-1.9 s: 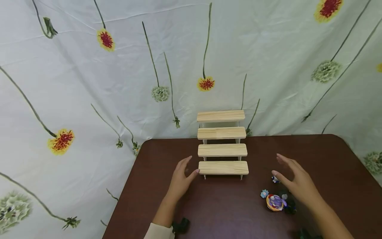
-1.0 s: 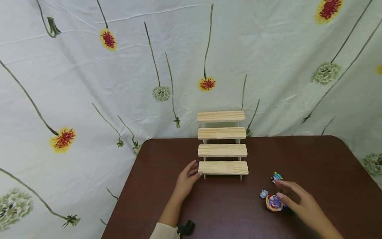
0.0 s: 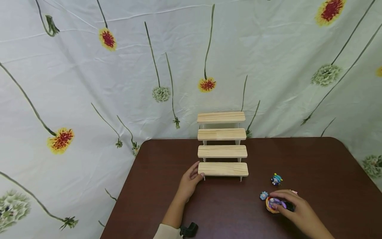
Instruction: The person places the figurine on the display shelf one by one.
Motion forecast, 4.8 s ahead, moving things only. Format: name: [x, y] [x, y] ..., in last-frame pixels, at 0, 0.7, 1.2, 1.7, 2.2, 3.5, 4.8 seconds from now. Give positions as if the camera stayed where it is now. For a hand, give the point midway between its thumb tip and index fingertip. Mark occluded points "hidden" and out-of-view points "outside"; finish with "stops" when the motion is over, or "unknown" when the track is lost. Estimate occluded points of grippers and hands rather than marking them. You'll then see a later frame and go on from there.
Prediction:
purple figurine in orange cup: [275, 204] [273, 202] [271, 200] [266, 194] [259, 187] [241, 172] [224, 166]
right hand: [264, 199] [263, 197] [260, 192] [255, 186] [248, 179] [231, 164] [211, 159]

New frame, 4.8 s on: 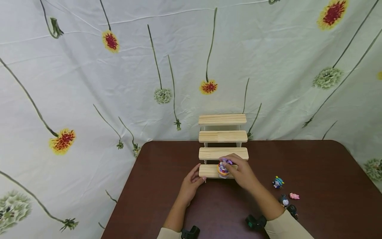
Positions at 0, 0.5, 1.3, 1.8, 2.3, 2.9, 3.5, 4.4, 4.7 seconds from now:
purple figurine in orange cup: [225, 168] [219, 167] [213, 166] stops
right hand: [213, 161] [207, 160] [201, 159] [202, 162] [202, 161] [206, 159] [215, 160] [231, 164] [236, 166]

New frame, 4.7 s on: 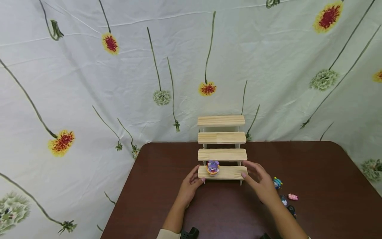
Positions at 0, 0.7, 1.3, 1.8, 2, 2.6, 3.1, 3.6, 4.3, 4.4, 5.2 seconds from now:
black figurine with blue arms: [291, 211] [291, 211] [291, 211] [291, 211] [291, 211] [291, 211] [286, 209] [286, 207] [282, 200] [281, 198] [276, 190]
dark-hooded white-faced figurine: [285, 201] [285, 201] [285, 201] [285, 201] [285, 201] [285, 201] [285, 201] [280, 200] [271, 196] stops
right hand: [235, 167] [248, 173] [261, 178] [269, 187] [270, 191] [272, 200] [273, 201] [272, 200] [267, 193] [266, 191] [263, 184]

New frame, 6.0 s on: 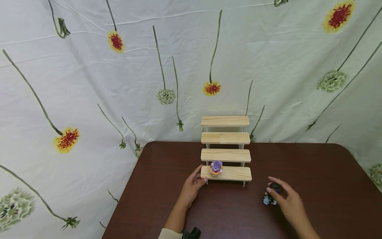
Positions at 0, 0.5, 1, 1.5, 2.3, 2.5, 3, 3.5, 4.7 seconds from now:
black figurine with blue arms: [274, 189] [267, 183] [259, 180] [253, 177] [245, 174] [242, 173] [238, 171] stops
right hand: [260, 181] [255, 178] [248, 176] [243, 173] [234, 170] [232, 170] [227, 168] stops

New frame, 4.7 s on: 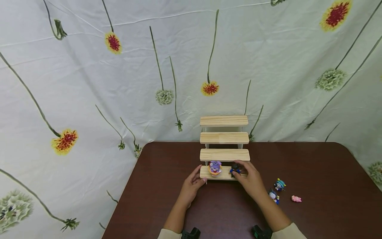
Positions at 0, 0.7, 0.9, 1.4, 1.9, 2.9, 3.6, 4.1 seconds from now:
right hand: [226, 167] [232, 166] [236, 166] [245, 170] [251, 174] [260, 188] [262, 192] [262, 192]

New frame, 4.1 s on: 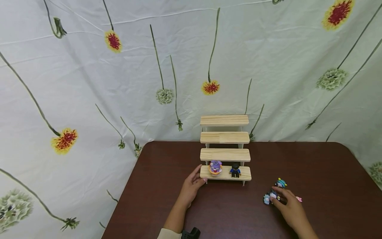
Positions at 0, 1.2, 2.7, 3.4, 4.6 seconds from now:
dark-hooded white-faced figurine: [273, 195] [273, 191] [265, 176] [259, 168] [246, 159]
right hand: [262, 192] [264, 186] [257, 171] [250, 165] [238, 155]

